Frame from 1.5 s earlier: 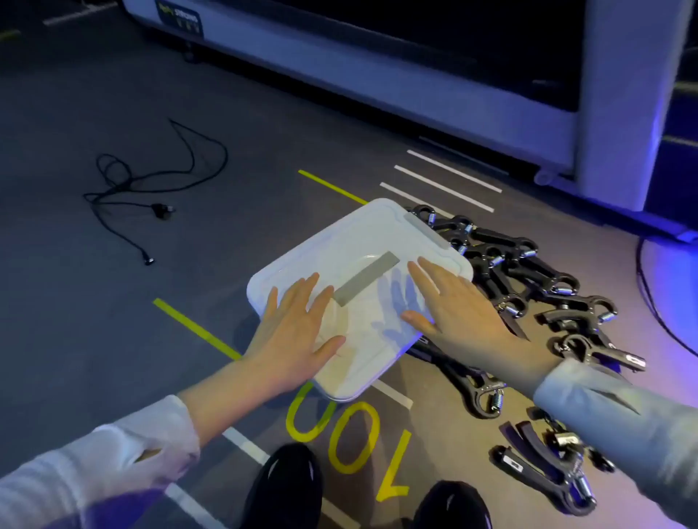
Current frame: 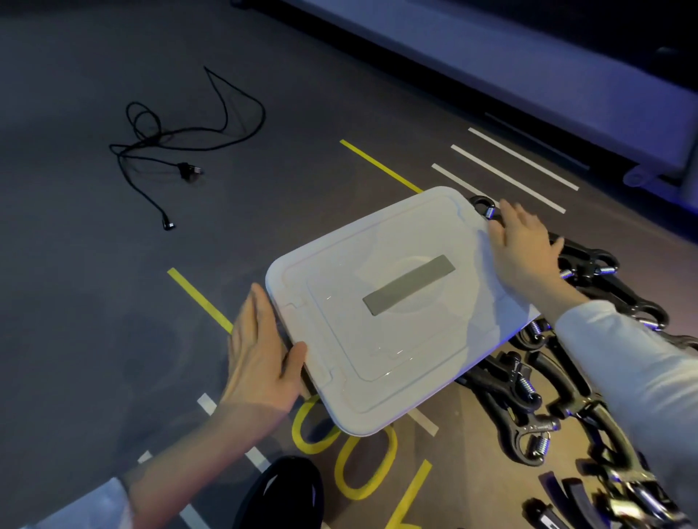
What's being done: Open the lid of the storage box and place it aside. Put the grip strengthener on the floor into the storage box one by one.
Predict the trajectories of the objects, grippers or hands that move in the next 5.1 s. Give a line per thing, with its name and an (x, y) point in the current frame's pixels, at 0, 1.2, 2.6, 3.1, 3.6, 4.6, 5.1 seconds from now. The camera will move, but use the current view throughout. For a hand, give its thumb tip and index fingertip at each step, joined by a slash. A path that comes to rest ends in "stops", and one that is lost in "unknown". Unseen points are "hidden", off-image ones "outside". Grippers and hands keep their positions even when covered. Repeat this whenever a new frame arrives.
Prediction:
white box lid with grey handle: (406, 297) (513, 297) outside outside stops
left hand: (306, 332)/(263, 279) (469, 365)/(460, 283) outside outside outside/(634, 356) (437, 422)/(420, 370) (432, 412)/(424, 372)
right hand: (487, 224)/(490, 205) (545, 311)/(545, 294) outside outside outside (516, 424)/(535, 406) (506, 409)/(524, 398)

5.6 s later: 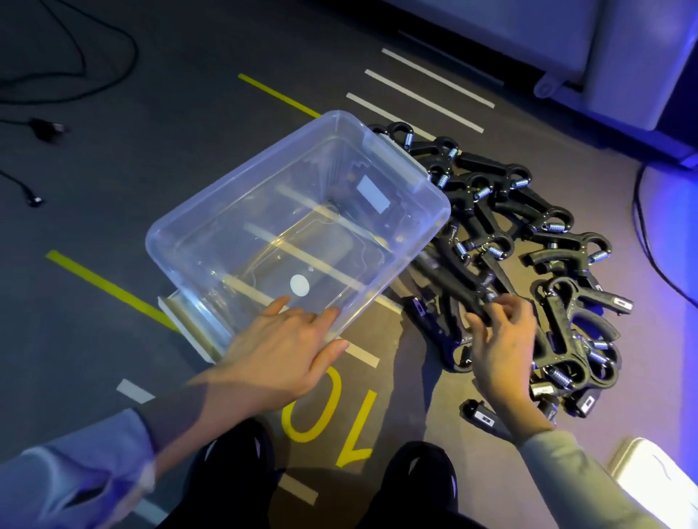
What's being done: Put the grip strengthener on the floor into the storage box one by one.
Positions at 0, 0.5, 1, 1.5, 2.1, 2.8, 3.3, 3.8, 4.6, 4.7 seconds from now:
black grip strengthener: (464, 284) (371, 196) (332, 206) (315, 183) (327, 211) (334, 232) (343, 226) stops
black grip strengthener: (445, 336) (445, 336) (445, 336) (445, 336) (445, 336) (445, 336) (445, 336) (445, 336) (458, 308) (472, 291)
left hand: (344, 337)/(339, 312) (294, 216)/(270, 176) (318, 213)/(313, 225) (322, 218)/(318, 217) (278, 220)/(241, 164) (270, 224)/(233, 164) (274, 218)/(231, 164) (411, 341)/(394, 259) (396, 341)/(393, 276) (397, 342)/(394, 273)
right hand: (478, 312)/(487, 309) (405, 223)/(419, 213) (370, 192)/(361, 165) (333, 224)/(346, 160) (351, 221)/(353, 203) (318, 260)/(332, 244) (332, 179)/(333, 167) (438, 325)/(452, 290) (442, 341)/(446, 303) (451, 320)/(461, 283)

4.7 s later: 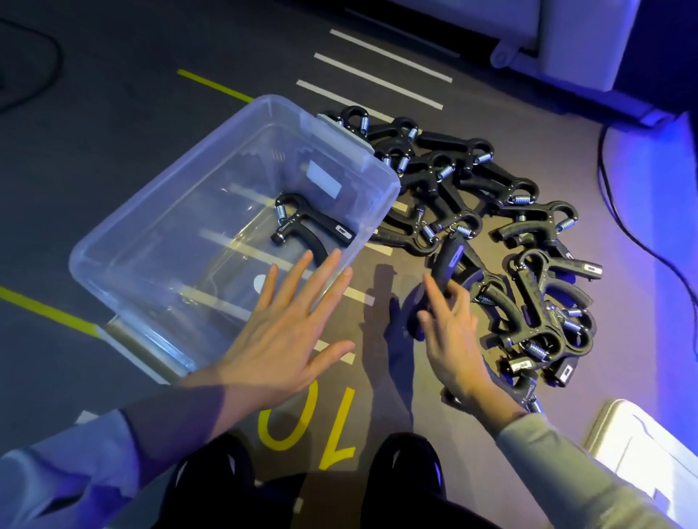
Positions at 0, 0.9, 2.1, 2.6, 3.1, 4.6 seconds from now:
black grip strengthener: (440, 275) (206, 219) (249, 259) (247, 254) (254, 263) (254, 263)
left hand: (356, 340)/(349, 267) (212, 207)/(215, 207) (199, 244)/(158, 188) (199, 243)/(161, 194) (204, 241)/(162, 194) (362, 341)/(349, 275)
right hand: (419, 307)/(426, 268) (243, 217)/(233, 185) (256, 282)/(268, 265) (270, 282)/(279, 264) (252, 237)/(254, 226) (534, 321)/(529, 300)

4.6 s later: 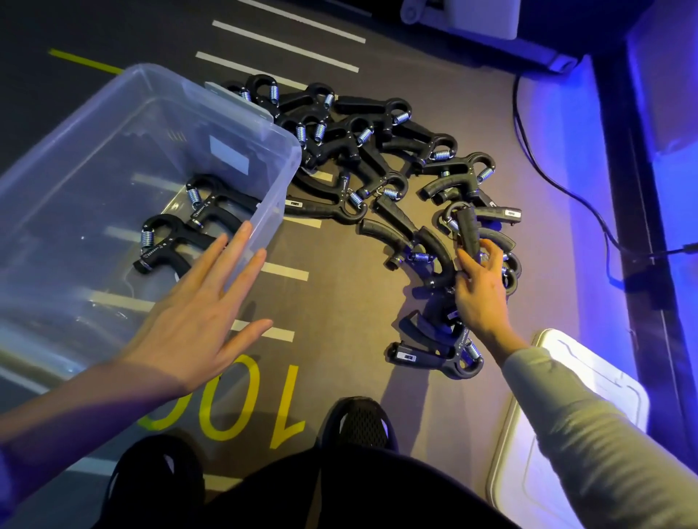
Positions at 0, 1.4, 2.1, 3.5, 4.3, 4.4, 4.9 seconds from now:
black grip strengthener: (469, 242) (86, 236) (31, 264) (80, 282) (110, 297) (119, 301) (130, 298)
left hand: (273, 313)/(257, 249) (90, 248)/(106, 221) outside/(17, 234) outside (100, 295)/(97, 290) (101, 296)/(96, 286) (107, 292)/(123, 283)
right hand: (459, 269)/(453, 251) (112, 204)/(91, 229) (77, 274)/(63, 251) (16, 307)/(84, 290) (144, 262)/(163, 241) (172, 260)/(179, 247) (198, 291)/(184, 276)

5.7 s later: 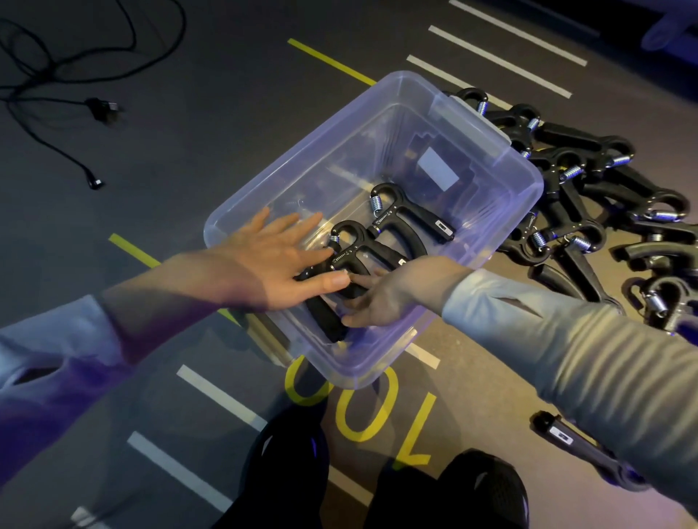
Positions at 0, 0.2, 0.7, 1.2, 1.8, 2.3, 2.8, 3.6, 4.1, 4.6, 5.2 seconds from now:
black grip strengthener: (322, 292) (316, 278) stops
black grip strengthener: hidden hidden hidden (683, 392) (683, 392) (672, 381) (683, 366) (595, 111) (403, 177) (394, 198) (400, 200)
left hand: (341, 281)/(340, 242) (318, 295)/(312, 224) (316, 283)/(299, 230) (482, 342)/(468, 254) (534, 345)/(510, 256) (526, 340)/(500, 260) (531, 337)/(497, 259) (469, 240)/(441, 142) (350, 268)/(319, 200) (348, 266)/(323, 200) (350, 264)/(327, 199)
right hand: (339, 313)/(331, 296) (328, 282)/(319, 245) (356, 304)/(347, 232) (572, 300)/(602, 257) (628, 378)/(654, 363) (626, 358)/(643, 366) (641, 366)/(651, 356) (544, 237)/(532, 148) (383, 224)/(379, 218) (370, 233)/(381, 207) (374, 260)/(387, 225)

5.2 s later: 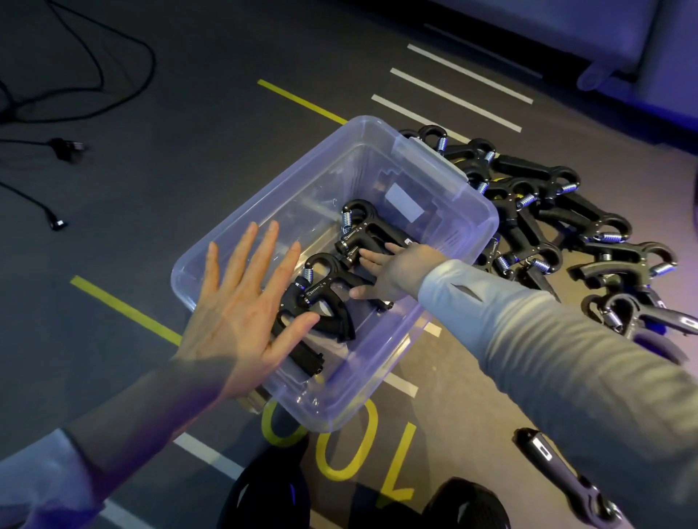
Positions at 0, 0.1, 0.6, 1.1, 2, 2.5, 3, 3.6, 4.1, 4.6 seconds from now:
black grip strengthener: (689, 410) (689, 410) (689, 410) (689, 410) (684, 400) (658, 285) (414, 214) (321, 277) stops
left hand: (318, 304)/(295, 239) (318, 304)/(294, 237) (496, 356)/(468, 261) (521, 361)/(482, 282) (502, 357)/(483, 278) (497, 347)/(480, 262) (333, 305)/(294, 221) (306, 306)/(277, 227) stops
right hand: (346, 292)/(359, 255) (341, 281)/(351, 246) (483, 331)/(513, 244) (621, 402)/(643, 387) (638, 385)/(618, 383) (594, 323)/(589, 274) (389, 269)/(385, 223) (294, 334)/(306, 285) (317, 347)/(322, 291) (316, 348)/(323, 293)

